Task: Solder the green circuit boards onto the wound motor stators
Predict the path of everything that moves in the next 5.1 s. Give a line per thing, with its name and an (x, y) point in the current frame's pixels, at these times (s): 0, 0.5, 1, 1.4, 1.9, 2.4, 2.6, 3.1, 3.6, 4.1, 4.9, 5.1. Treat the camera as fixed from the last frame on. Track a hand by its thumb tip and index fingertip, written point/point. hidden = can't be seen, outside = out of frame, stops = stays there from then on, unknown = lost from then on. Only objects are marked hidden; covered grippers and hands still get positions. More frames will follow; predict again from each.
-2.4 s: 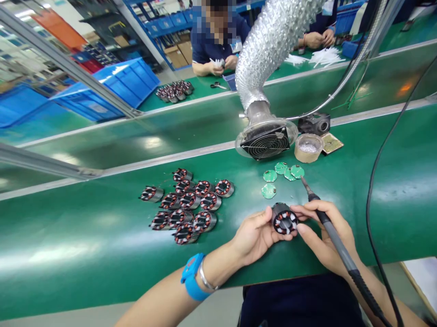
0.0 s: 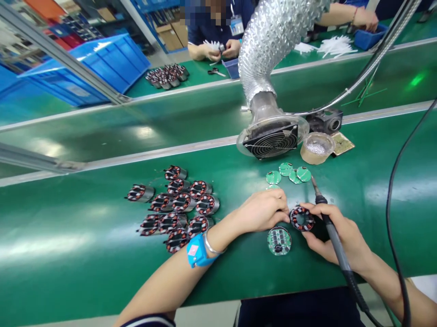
soldering iron: (333, 234) (334, 229) (326, 227) (323, 227) (330, 220) (327, 221) (329, 221) (347, 228) (339, 226) (339, 228) (373, 283) (367, 284)
wound motor stator: (302, 218) (303, 212) (303, 216) (300, 215) (301, 208) (305, 214) (306, 213) (307, 214) (304, 217) stops
round green circuit board: (274, 188) (274, 188) (274, 188) (274, 188) (274, 188) (274, 188) (272, 193) (311, 211) (305, 214) stops
left hand: (289, 219)/(289, 219) (295, 224)/(283, 197) (274, 211)/(273, 205) (278, 200)/(268, 206) (294, 223)/(286, 217) (266, 196)/(264, 197) (273, 196)/(268, 191) (290, 195)/(297, 190) (303, 221)/(296, 219) (306, 221)/(296, 219) (296, 219)/(295, 221) (296, 220)/(295, 221)
right hand: (308, 229)/(310, 212) (308, 223)/(311, 203) (310, 228)/(304, 208) (305, 226)/(301, 206) (306, 217)/(306, 196) (313, 223)/(301, 202) (316, 225)/(305, 203) (318, 222)/(315, 201) (316, 223)/(308, 201) (316, 217)/(309, 209) (356, 266)/(340, 252) (346, 264)/(331, 250)

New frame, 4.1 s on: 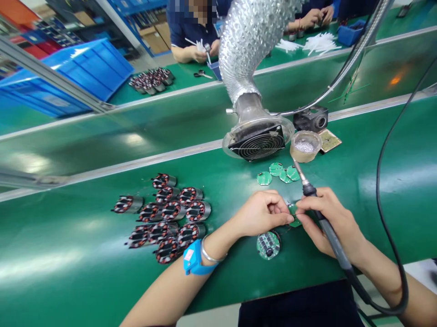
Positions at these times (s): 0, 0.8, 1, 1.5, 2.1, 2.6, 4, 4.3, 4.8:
soldering iron: (326, 225) (356, 279) (351, 280) (355, 277) (323, 235) (324, 235) (359, 259) (364, 290) (359, 283)
left hand: (295, 220)/(287, 219) (287, 219)/(285, 221) (287, 219)/(285, 221) (287, 218)/(286, 221) (279, 223)/(281, 223) (286, 229)/(288, 232) (290, 223)/(291, 225) (291, 223)/(292, 224) (292, 222)/(293, 223)
right hand: (305, 215)/(296, 208) (341, 262)/(324, 250) (332, 261)/(317, 249) (341, 261)/(325, 247) (301, 224)/(295, 218) (302, 222)/(295, 213) (333, 241)/(323, 221) (348, 273)/(332, 258) (339, 265)/(324, 253)

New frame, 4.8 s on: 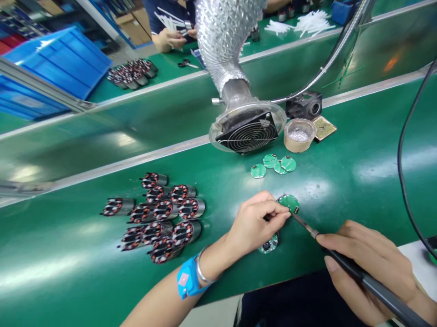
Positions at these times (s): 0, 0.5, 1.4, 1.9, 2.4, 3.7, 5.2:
soldering iron: (355, 270) (355, 272) (319, 226) (318, 222) (317, 220) (354, 249) (342, 172)
left hand: (287, 213)/(289, 214) (286, 213)/(288, 213) (276, 211)/(281, 212) (285, 227)/(287, 227) (284, 204)/(284, 207) (280, 204)/(279, 208) (278, 205)/(277, 210)
right hand: (335, 253)/(320, 242) (338, 257)/(322, 249) (297, 214)/(290, 206) (298, 214)/(289, 201) (298, 213)/(288, 197) (324, 233)/(306, 222) (324, 161)/(316, 149)

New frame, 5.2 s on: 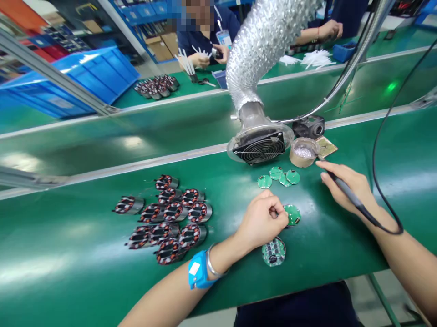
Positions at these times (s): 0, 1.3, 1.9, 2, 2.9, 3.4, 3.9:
soldering iron: (343, 187) (314, 230) (322, 219) (326, 221) (306, 242) (312, 235) (306, 240)
left hand: (282, 215)/(281, 219) (282, 224)/(283, 214) (290, 230)/(292, 218) (294, 231)/(291, 219) (292, 232)/(297, 212) (295, 240)/(295, 206) (297, 234)/(297, 208)
right hand: (326, 176)/(319, 165) (292, 221)/(285, 213) (291, 232)/(296, 205) (293, 242)/(300, 208) (292, 231)/(294, 209) (290, 230)/(298, 208) (294, 231)/(294, 211)

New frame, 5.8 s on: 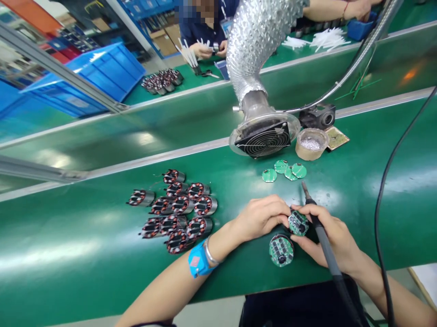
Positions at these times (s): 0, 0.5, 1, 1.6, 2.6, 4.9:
soldering iron: (323, 239) (324, 232) (322, 233) (331, 228) (329, 237) hidden
motor stator with green circuit board: (281, 249) (281, 249) (281, 249) (281, 249) (281, 249) (188, 149)
wound motor stator: (298, 223) (295, 218) (289, 216) (293, 217) (295, 219) (201, 99)
left hand: (291, 220)/(290, 218) (286, 215)/(284, 216) (300, 235)/(295, 206) (292, 232)/(289, 203) (290, 221)/(291, 217) (198, 128)/(222, 130)
right hand: (298, 232)/(301, 210) (300, 231)/(299, 212) (300, 226)/(298, 218) (299, 229)/(303, 207) (299, 227)/(297, 220) unknown

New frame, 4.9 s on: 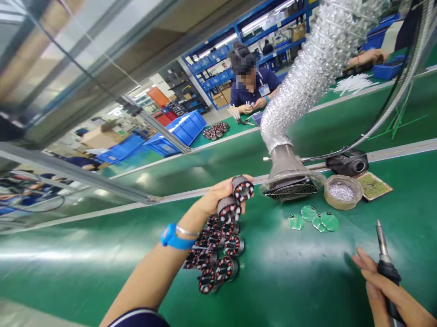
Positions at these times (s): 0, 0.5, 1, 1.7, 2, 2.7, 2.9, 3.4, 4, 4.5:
soldering iron: hidden outside outside (387, 290) (384, 294) (377, 301) (374, 303) outside (357, 326) (354, 326)
motor stator with green circuit board: (229, 211) outside outside (243, 172) (213, 192) stops
wound motor stator: (242, 188) outside outside (251, 165) (231, 174) stops
wound motor stator: (227, 269) (227, 269) (227, 269) (227, 269) (227, 269) (227, 269) (227, 269) (287, 295) (325, 311) (326, 309)
cluster of wound motor stators: (212, 245) (212, 245) (212, 245) (212, 245) (212, 245) (228, 248) (230, 253) stops
left hand: (237, 186)/(254, 179) (297, 298)/(314, 262) outside/(320, 269) (257, 166)/(253, 154) (184, 204)/(195, 200) (243, 207)/(254, 214) (241, 231)/(245, 221) (296, 309)/(295, 301) (300, 267)/(301, 266) (287, 267)/(282, 278)

